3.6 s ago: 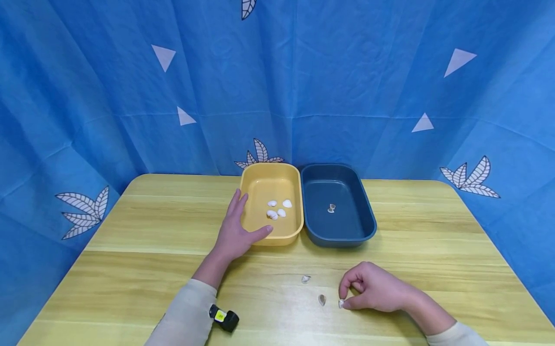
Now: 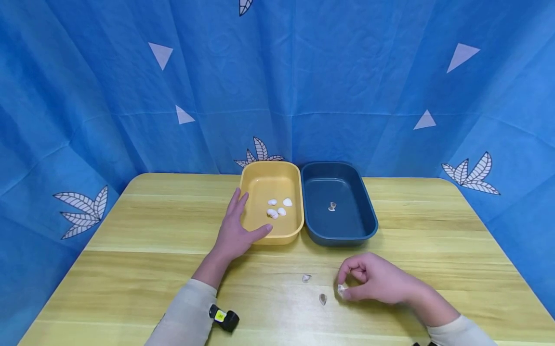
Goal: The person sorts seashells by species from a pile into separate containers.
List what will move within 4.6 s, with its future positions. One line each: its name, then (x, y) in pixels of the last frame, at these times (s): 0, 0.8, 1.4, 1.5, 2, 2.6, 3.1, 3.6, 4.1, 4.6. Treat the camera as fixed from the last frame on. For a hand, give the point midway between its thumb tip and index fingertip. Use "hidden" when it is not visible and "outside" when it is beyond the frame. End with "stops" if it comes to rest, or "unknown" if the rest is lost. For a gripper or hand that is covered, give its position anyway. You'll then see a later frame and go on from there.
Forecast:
small cream seashell: (342, 289) (350, 221) (339, 197) (337, 195) (335, 194) (330, 218) stops
right hand: (343, 288) (353, 222) (340, 198) (339, 196) (336, 195) (336, 194) (339, 199) (338, 221) (335, 254) (329, 282)

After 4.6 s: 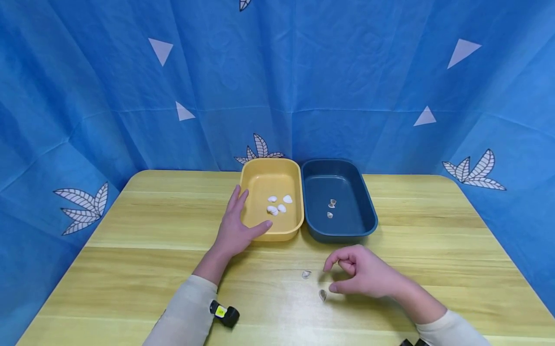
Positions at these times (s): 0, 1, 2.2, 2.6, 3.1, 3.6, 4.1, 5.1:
brownish oval seashell: (323, 294) (323, 294) (323, 293) (329, 285) (338, 257) (340, 232) (340, 206) (330, 188)
right hand: (329, 279) (323, 294) (325, 291) (330, 283) (341, 258) (342, 233) (341, 207) (330, 188)

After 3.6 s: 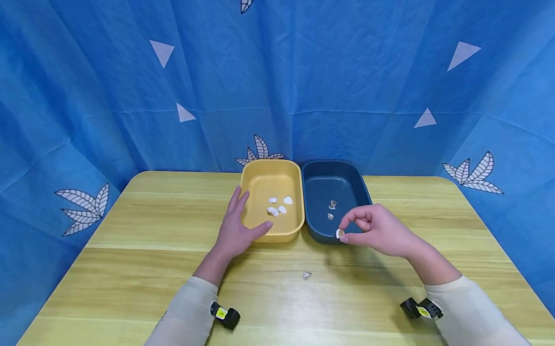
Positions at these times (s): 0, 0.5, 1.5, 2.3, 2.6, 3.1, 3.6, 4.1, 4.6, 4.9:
brownish oval seashell: (340, 234) (340, 208) (330, 190) (322, 197) (320, 210) stops
right hand: (342, 235) (341, 209) (330, 190) (327, 192) (328, 192) (326, 205) (320, 237) (312, 265) (308, 275) (308, 276)

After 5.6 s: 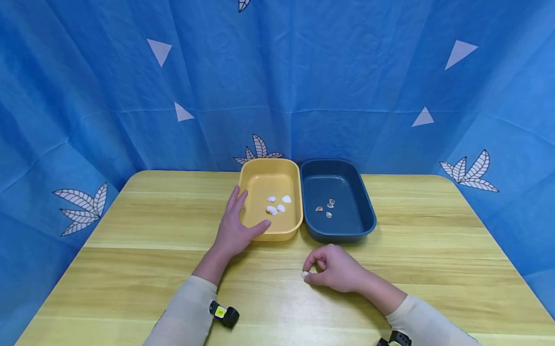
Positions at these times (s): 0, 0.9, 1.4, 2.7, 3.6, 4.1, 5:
small pale seashell: (306, 274) (306, 275) (307, 275) (309, 277) (311, 273) (318, 253) (324, 195)
right hand: (306, 275) (307, 275) (308, 274) (309, 277) (312, 273) (320, 252) (326, 196)

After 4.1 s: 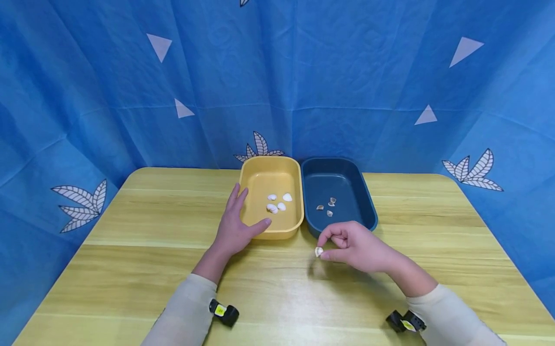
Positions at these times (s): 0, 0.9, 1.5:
small pale seashell: (319, 252) (326, 193) (324, 187)
right hand: (321, 252) (328, 195) (326, 187)

